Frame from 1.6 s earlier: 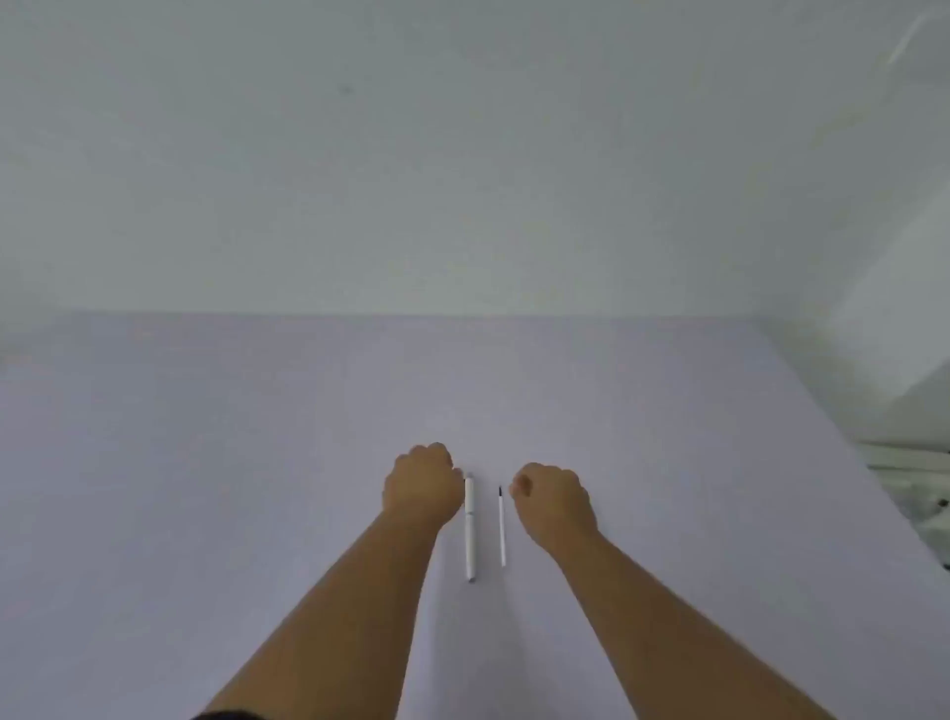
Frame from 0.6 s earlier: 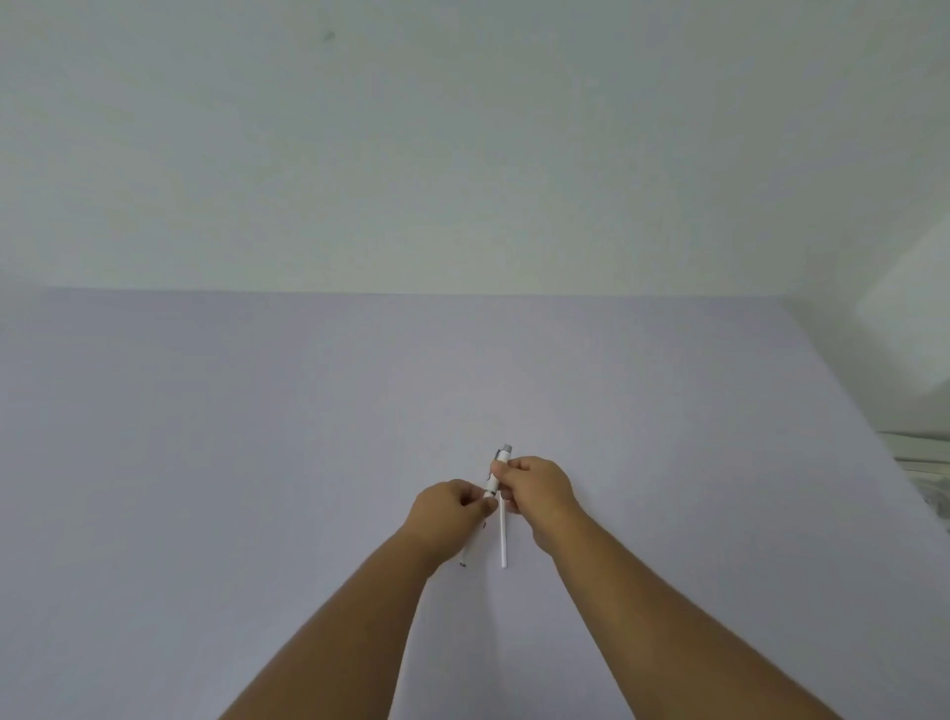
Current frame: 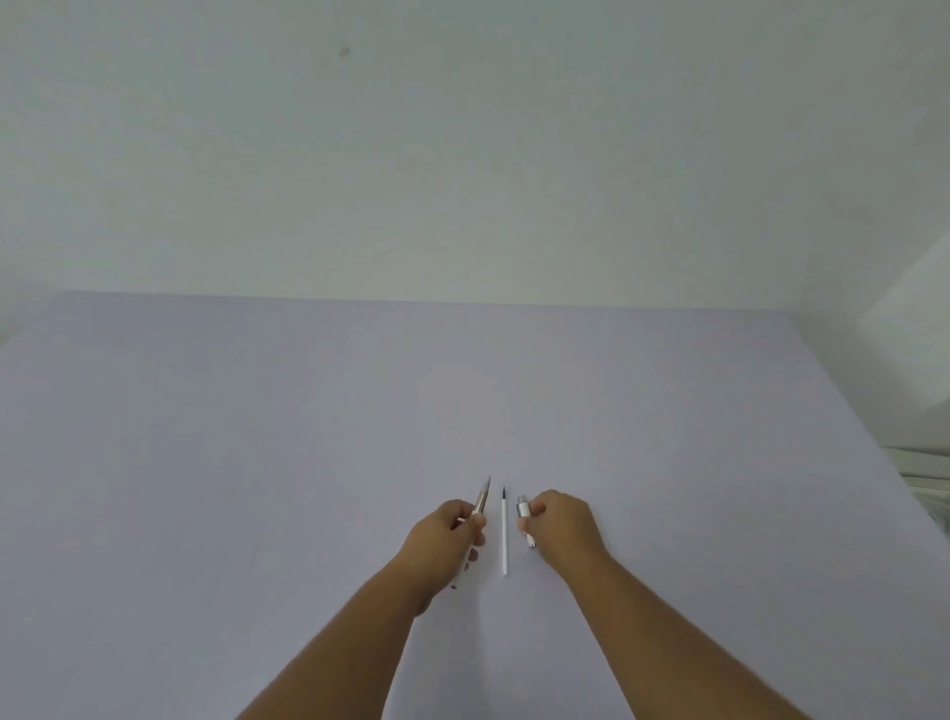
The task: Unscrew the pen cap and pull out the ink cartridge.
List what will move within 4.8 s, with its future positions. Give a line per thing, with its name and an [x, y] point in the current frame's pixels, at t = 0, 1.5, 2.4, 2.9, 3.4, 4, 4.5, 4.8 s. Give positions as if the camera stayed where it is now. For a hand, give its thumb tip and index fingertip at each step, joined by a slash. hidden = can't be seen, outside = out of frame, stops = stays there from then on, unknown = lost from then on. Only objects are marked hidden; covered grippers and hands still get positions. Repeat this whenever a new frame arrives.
white pen barrel: [468, 551] [476, 534] [473, 537] [468, 541] [469, 545] [472, 528] [458, 526] [462, 530]
silver pen tip section: [482, 496] [508, 508] [503, 512] [503, 509] [504, 510] [519, 481] [545, 515] [541, 517]
left hand: [478, 510]/[485, 520] [485, 514]/[495, 539] [481, 514]/[491, 539] [476, 517]/[486, 541] [476, 521]/[486, 545] [478, 510]/[497, 510] [464, 514]/[480, 518] [468, 517]/[483, 519]
right hand: [526, 519]/[525, 520] [495, 500]/[500, 514] [495, 491]/[499, 507] [495, 497]/[490, 487] [495, 507]/[486, 494] [510, 477]/[506, 459] [559, 524]/[545, 514] [551, 522]/[545, 512]

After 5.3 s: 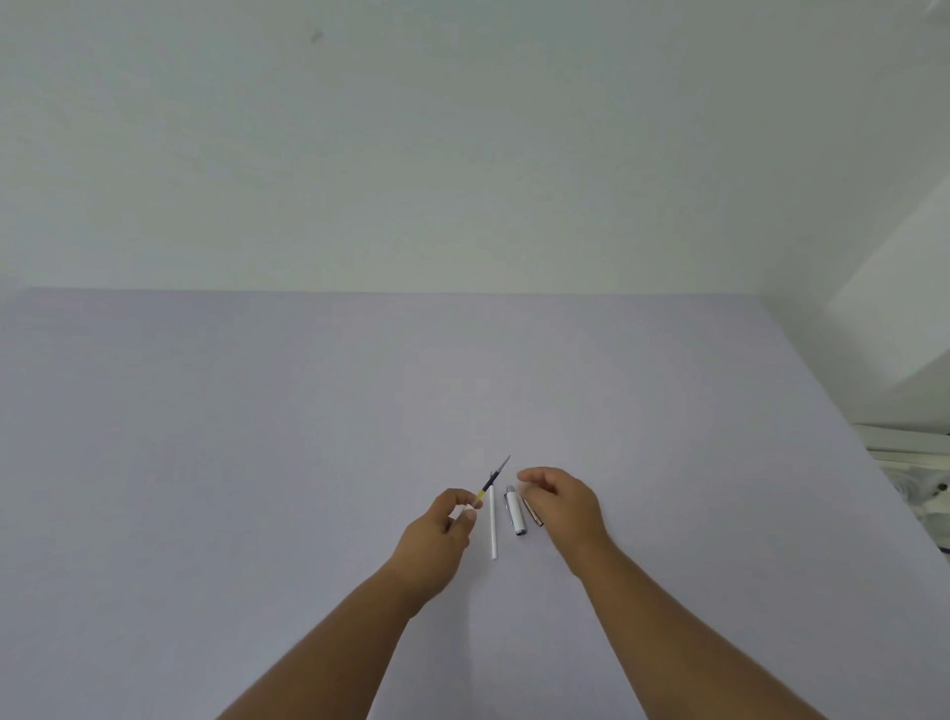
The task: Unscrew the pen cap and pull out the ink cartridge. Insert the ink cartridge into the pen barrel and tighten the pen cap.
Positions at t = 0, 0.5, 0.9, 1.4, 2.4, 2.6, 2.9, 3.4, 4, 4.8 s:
white pen barrel: [460, 514] [462, 520] [461, 524] [451, 519] [454, 516] [465, 517] [473, 519] [459, 526] [469, 525] [481, 523]
silver pen tip section: [531, 511] [531, 511] [531, 511] [531, 511] [531, 511] [531, 511] [531, 511] [529, 503] [519, 454] [503, 491]
white ink cartridge: [493, 518] [493, 518] [493, 518] [493, 518] [479, 476] [487, 486] [489, 493] [478, 497] [489, 496] hidden
clear ink cartridge with dark end: [491, 480] [556, 507] [555, 525] hidden hidden hidden hidden hidden hidden hidden
left hand: [467, 501]/[483, 502] [465, 510]/[476, 508] [465, 516]/[472, 519] [455, 510]/[461, 513] [458, 515]/[462, 519] [470, 517]/[474, 521] [479, 517]/[485, 515] [468, 521]/[484, 507] [475, 520]/[487, 503] [487, 521]/[485, 522]
right hand: [526, 485]/[517, 476] [553, 486]/[553, 495] [547, 502]/[556, 511] [520, 488]/[519, 501] [479, 483]/[473, 493] [500, 461]/[497, 477] [512, 461]/[508, 473] [545, 496]/[544, 503] [520, 453]/[515, 452] [489, 484]/[499, 498]

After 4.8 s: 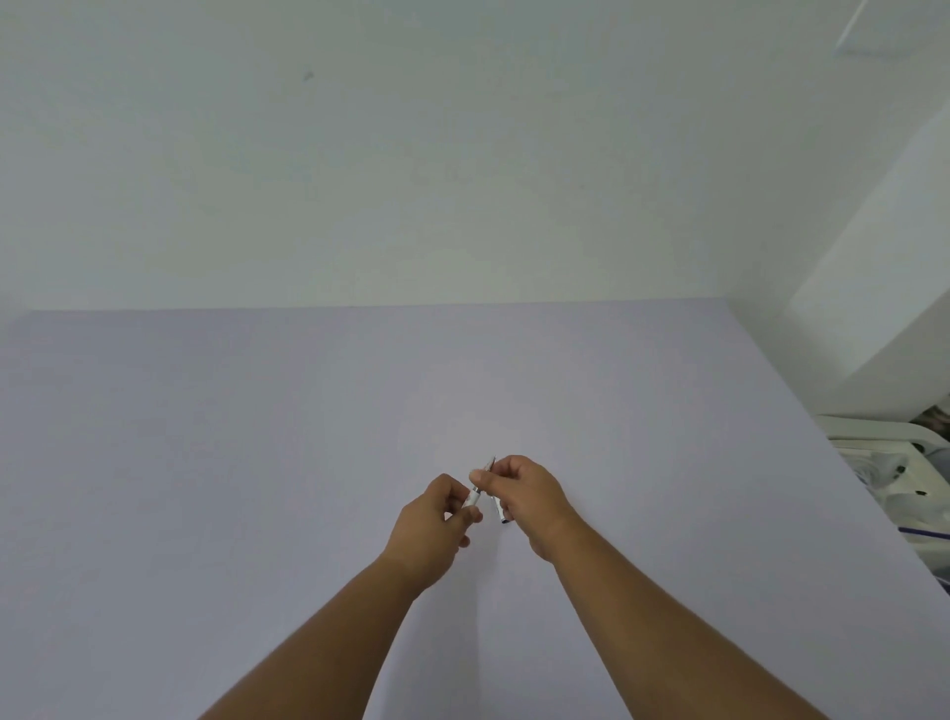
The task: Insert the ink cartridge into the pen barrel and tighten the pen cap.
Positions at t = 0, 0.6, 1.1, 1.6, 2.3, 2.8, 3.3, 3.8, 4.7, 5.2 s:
white pen barrel: [466, 506] [469, 503] [471, 507] [468, 507] [476, 503] [475, 499] [475, 516] [456, 537] [466, 539] [470, 543]
white pen cap with clip: [502, 508] [502, 508] [502, 508] [502, 508] [502, 508] [502, 508] [502, 508] [499, 503] [494, 448] [486, 474]
silver pen tip section: [485, 475] [489, 475] [493, 481] [489, 480] [499, 477] [500, 475] [498, 472] [465, 479] [480, 485] hidden
left hand: [471, 504]/[470, 505] [471, 504]/[471, 506] [472, 508]/[474, 511] [469, 510]/[471, 510] [475, 503]/[475, 504] [479, 501]/[475, 503] [487, 505]/[482, 495] [462, 524]/[461, 514] [473, 522]/[474, 516] [476, 524]/[481, 519]
right hand: [472, 471]/[482, 483] [471, 458]/[487, 483] [477, 465]/[488, 486] [478, 466]/[473, 479] [482, 467]/[493, 493] [482, 460]/[493, 483] [479, 467]/[481, 478] [508, 476]/[509, 489] [490, 443]/[486, 444] [480, 472]/[481, 474]

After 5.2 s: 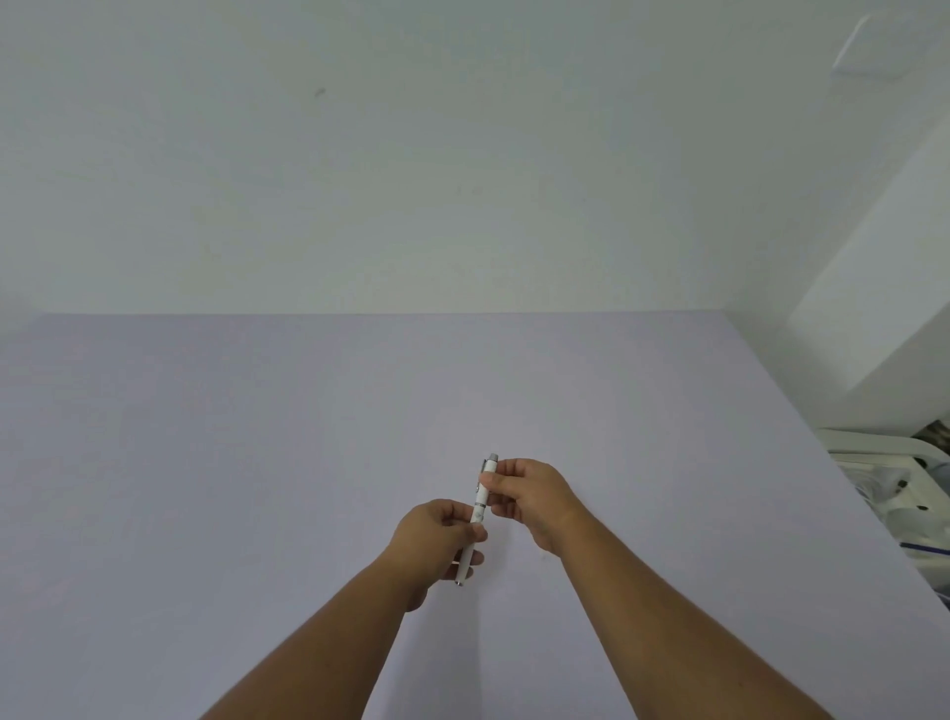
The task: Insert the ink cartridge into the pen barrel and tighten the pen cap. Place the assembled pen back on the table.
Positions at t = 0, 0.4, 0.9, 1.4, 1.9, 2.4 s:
white pen cap with clip: [487, 480] [481, 476] [471, 488] stops
clear ink cartridge with dark end: [531, 518] [530, 514] [529, 510] [503, 519] stops
right hand: [481, 477]/[481, 479] [483, 466]/[482, 470] [537, 511]/[535, 509] [509, 515]/[507, 514] [498, 516]/[500, 516] [496, 510]/[502, 514]

